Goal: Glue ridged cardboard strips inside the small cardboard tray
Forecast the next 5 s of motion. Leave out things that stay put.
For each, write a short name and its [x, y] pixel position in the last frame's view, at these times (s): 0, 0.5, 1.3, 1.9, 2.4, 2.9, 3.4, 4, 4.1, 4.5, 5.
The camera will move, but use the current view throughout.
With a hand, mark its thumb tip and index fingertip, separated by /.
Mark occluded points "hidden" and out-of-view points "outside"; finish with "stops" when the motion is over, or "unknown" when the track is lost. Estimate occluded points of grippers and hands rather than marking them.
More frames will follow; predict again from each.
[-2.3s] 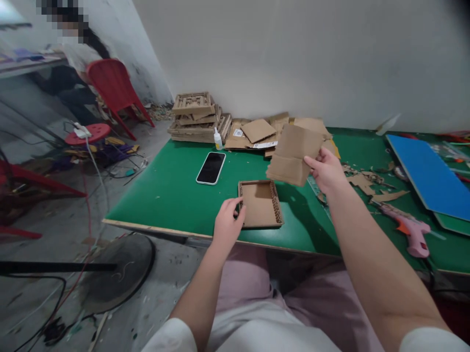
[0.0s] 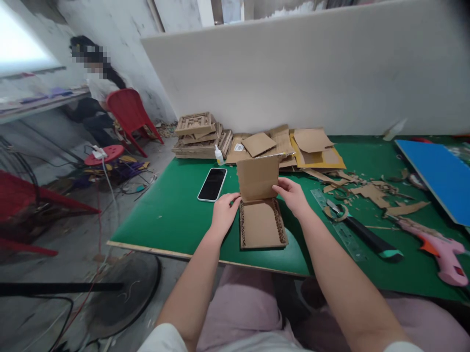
creased flat cardboard sheet: [258, 178] [256, 178] [263, 204] [250, 173] [246, 174] [242, 173] [241, 172] [245, 172] [242, 171] [234, 168] [250, 172]
left hand: [240, 198]/[242, 196] [241, 197]/[238, 191] [232, 198]/[237, 194] [237, 196]/[234, 192] [236, 195]/[230, 191] [234, 193]/[230, 195] [235, 192]/[229, 191] [235, 195]/[231, 191] [235, 194]/[230, 191] [232, 193]/[227, 192] [239, 192]/[237, 191]
right hand: [272, 187]/[271, 181] [271, 188]/[270, 183] [268, 192]/[266, 185] [269, 190]/[269, 185] [267, 190]/[265, 186] [266, 191]/[262, 186] [267, 189]/[264, 186] [273, 184]/[269, 183] [276, 182]/[272, 181] [278, 181]/[274, 180] [271, 185]/[268, 183]

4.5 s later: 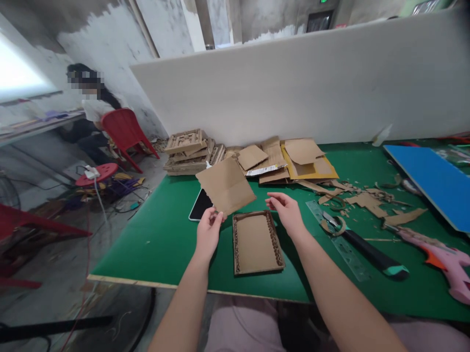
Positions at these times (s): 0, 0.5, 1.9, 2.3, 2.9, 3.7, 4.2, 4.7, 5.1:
creased flat cardboard sheet: [225, 186] [242, 189] [213, 163] [217, 163] [236, 176] [235, 180] [241, 170] [232, 170] [236, 167]
left hand: [223, 213]/[220, 211] [231, 212]/[229, 209] [214, 187]/[214, 187] [217, 187]/[216, 188] [227, 192]/[226, 193] [212, 173]/[217, 173] [224, 158]/[227, 159] [209, 167]/[212, 166] [223, 188]/[223, 186]
right hand: [271, 197]/[267, 195] [263, 202]/[261, 199] [275, 177]/[279, 174] [277, 177]/[280, 176] [281, 175]/[281, 173] [281, 175]/[283, 174] [280, 173]/[283, 173] [280, 176]/[282, 176] [283, 186]/[276, 175]

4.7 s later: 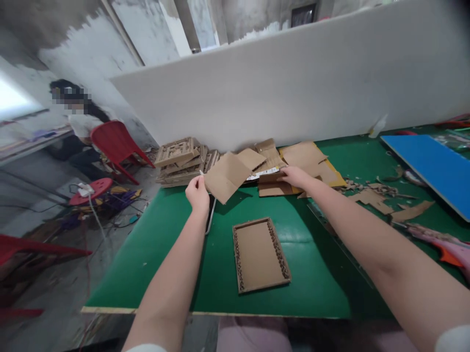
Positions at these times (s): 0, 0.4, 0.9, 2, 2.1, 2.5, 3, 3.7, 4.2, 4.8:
creased flat cardboard sheet: [227, 177] [231, 175] [245, 192] [248, 198] [248, 198] [249, 199] [249, 198] [248, 199] [247, 193] [295, 247]
small cardboard tray: [260, 254] [260, 254] [260, 254] [260, 254] [260, 254] [260, 254] [260, 254] [260, 254] [260, 254] [254, 246]
left hand: [202, 176]/[206, 176] [219, 199]/[219, 196] [232, 219]/[230, 219] [236, 224]/[232, 224] [236, 224]/[232, 225] [236, 225]/[232, 225] [237, 225]/[232, 225] [238, 226]/[233, 226] [237, 221]/[233, 222] [262, 275]/[260, 260]
right hand: [278, 179]/[280, 178] [282, 190]/[274, 178] [265, 207]/[264, 205] [269, 213]/[266, 207] [269, 214]/[266, 208] [270, 214]/[265, 208] [271, 215]/[266, 208] [271, 215]/[267, 209] [269, 212]/[267, 202] [317, 221]/[313, 217]

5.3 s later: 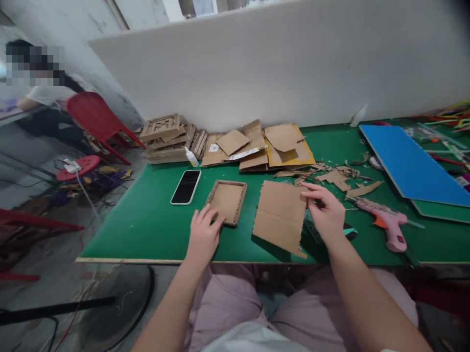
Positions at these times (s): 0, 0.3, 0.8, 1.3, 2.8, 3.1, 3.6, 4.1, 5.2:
creased flat cardboard sheet: [280, 215] [279, 225] [273, 228] [278, 226] [279, 234] [277, 242] [281, 242] stops
black and green utility knife: [339, 228] [339, 228] [330, 219] [321, 211] [327, 220] [326, 222] [316, 220] [307, 224] [301, 228]
left hand: [217, 225]/[226, 219] [256, 222]/[249, 203] [263, 219]/[255, 205] [275, 207]/[278, 201] [247, 241]/[248, 222] [244, 236]/[249, 222] [283, 244]/[281, 229] [297, 247]/[286, 220] [292, 244]/[281, 219]
right hand: [308, 197]/[302, 197] [303, 201]/[297, 201] [319, 195]/[316, 192] [318, 214]/[319, 201] [325, 200]/[300, 205] [320, 202]/[303, 202] [312, 206]/[303, 202] [297, 219]/[296, 198] [293, 222]/[282, 206]

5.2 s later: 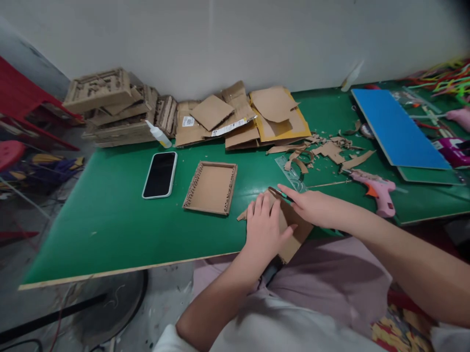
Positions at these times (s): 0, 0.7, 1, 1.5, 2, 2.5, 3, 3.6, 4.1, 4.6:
creased flat cardboard sheet: [283, 225] [282, 226] [282, 225] [279, 224] [279, 223] [274, 218] [254, 193] [260, 196] [287, 210] [288, 210]
black and green utility knife: [297, 206] [307, 213] [311, 217] [323, 230] [350, 222] [320, 206] [322, 202] [385, 205] [357, 230] [325, 234]
clear plastic ruler: [295, 181] [295, 181] [295, 181] [295, 181] [295, 181] [295, 181] [299, 181] [333, 180] [309, 190] [297, 202]
left hand: [293, 225]/[279, 201] [292, 223]/[279, 201] [293, 224]/[277, 201] [292, 223]/[278, 201] [297, 234]/[284, 211] [288, 249]/[297, 233] [236, 217]/[231, 197] [230, 207]/[226, 196] [295, 248]/[304, 237] [295, 229]/[299, 219]
right hand: [293, 204]/[279, 186] [298, 210]/[285, 192] [304, 214]/[290, 196] [323, 229]/[305, 208] [340, 227]/[335, 209] [316, 210]/[320, 198] [325, 209]/[321, 193] [361, 210]/[364, 205] [349, 224]/[344, 220] [326, 233]/[321, 227]

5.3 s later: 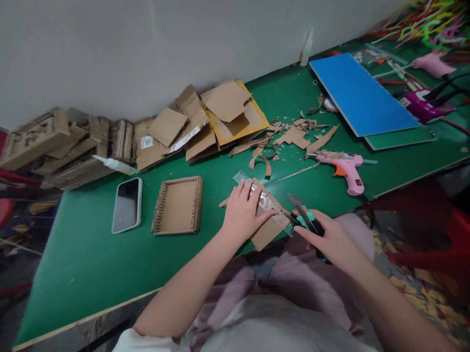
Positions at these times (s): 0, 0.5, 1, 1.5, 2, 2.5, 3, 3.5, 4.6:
left hand: [275, 213]/[262, 189] [267, 221]/[258, 192] [268, 225]/[258, 193] stops
right hand: [297, 224]/[294, 215] [288, 228]/[282, 221] [289, 229]/[283, 223] [287, 228]/[283, 224] [289, 229]/[283, 224] [288, 230]/[283, 224] [288, 230]/[283, 224] [288, 228]/[284, 223] [315, 213]/[304, 203]

